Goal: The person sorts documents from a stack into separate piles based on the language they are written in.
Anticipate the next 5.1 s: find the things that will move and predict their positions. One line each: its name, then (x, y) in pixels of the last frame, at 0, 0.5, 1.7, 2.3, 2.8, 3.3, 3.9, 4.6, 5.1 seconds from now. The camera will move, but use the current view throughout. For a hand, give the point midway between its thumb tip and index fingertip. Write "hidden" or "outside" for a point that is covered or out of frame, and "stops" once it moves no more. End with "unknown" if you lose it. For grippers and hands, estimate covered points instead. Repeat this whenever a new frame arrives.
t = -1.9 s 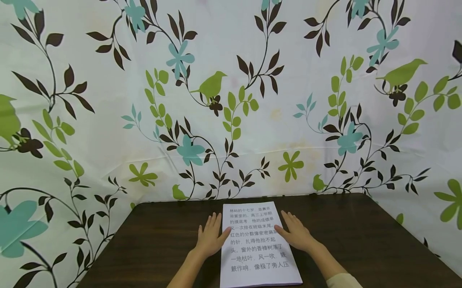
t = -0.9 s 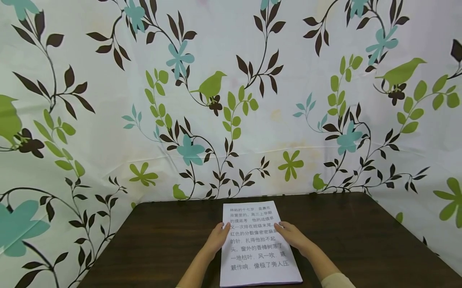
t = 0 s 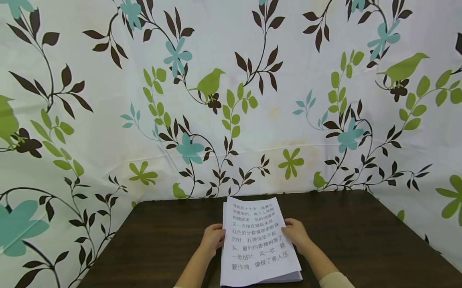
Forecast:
white sheet with Chinese text: (256, 238) (257, 240) (227, 225) (203, 226) (187, 231) (180, 235) (182, 242) stops
left hand: (221, 231) (225, 239) (193, 225) (166, 228) (149, 235) (143, 240) (143, 247) (143, 243) unknown
right hand: (283, 229) (284, 237) (256, 218) (234, 223) (218, 229) (210, 236) (209, 246) (211, 240) (208, 240)

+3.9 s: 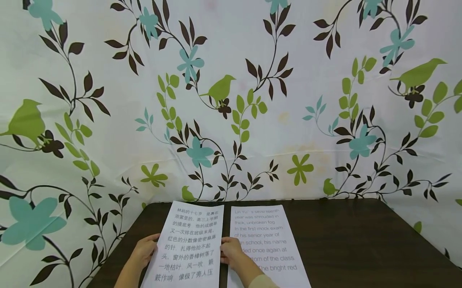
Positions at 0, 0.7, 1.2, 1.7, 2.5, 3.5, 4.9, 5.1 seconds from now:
right hand: (217, 249) (218, 244) (216, 244) (222, 238) (250, 220) (288, 212) (293, 233) (292, 233)

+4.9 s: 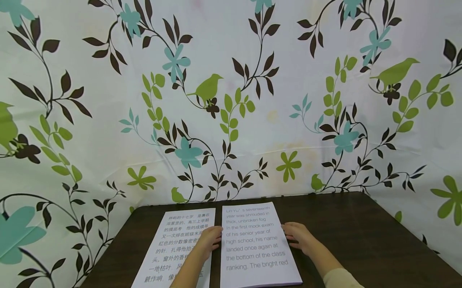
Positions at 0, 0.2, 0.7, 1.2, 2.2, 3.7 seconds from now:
white sheet with English text: (255, 240) (255, 240) (254, 240) (254, 239) (255, 240) (268, 223)
left hand: (218, 232) (219, 232) (219, 231) (220, 231) (223, 244) (234, 226)
right hand: (284, 229) (283, 229) (282, 229) (282, 229) (282, 240) (299, 222)

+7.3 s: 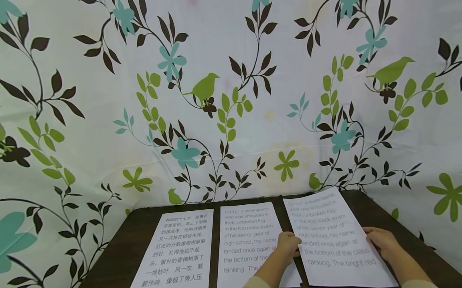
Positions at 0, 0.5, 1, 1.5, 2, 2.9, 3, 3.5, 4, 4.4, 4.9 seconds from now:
left hand: (300, 243) (302, 243) (303, 241) (303, 242) (297, 237) (255, 224) (252, 224) (233, 225) (222, 230) stops

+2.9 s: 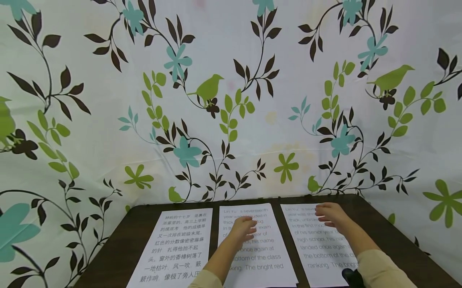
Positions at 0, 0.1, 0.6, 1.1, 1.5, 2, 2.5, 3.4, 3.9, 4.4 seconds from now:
white sheet with English text: (251, 242) (251, 242) (251, 242) (251, 242) (251, 242) (252, 241) (252, 241) (253, 243) (256, 242) (262, 235)
left hand: (254, 223) (250, 223) (232, 224) (222, 229) (220, 232) (221, 233) (221, 231) (220, 241) unknown
right hand: (318, 211) (314, 211) (297, 215) (286, 220) (283, 230) (281, 233) (279, 231) (282, 239) (281, 241) (290, 233)

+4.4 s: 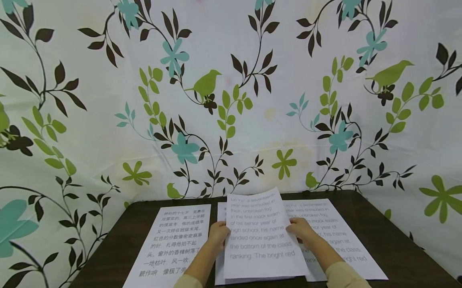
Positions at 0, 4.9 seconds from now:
white sheet with English text: (260, 230) (324, 235)
left hand: (227, 231) (300, 230)

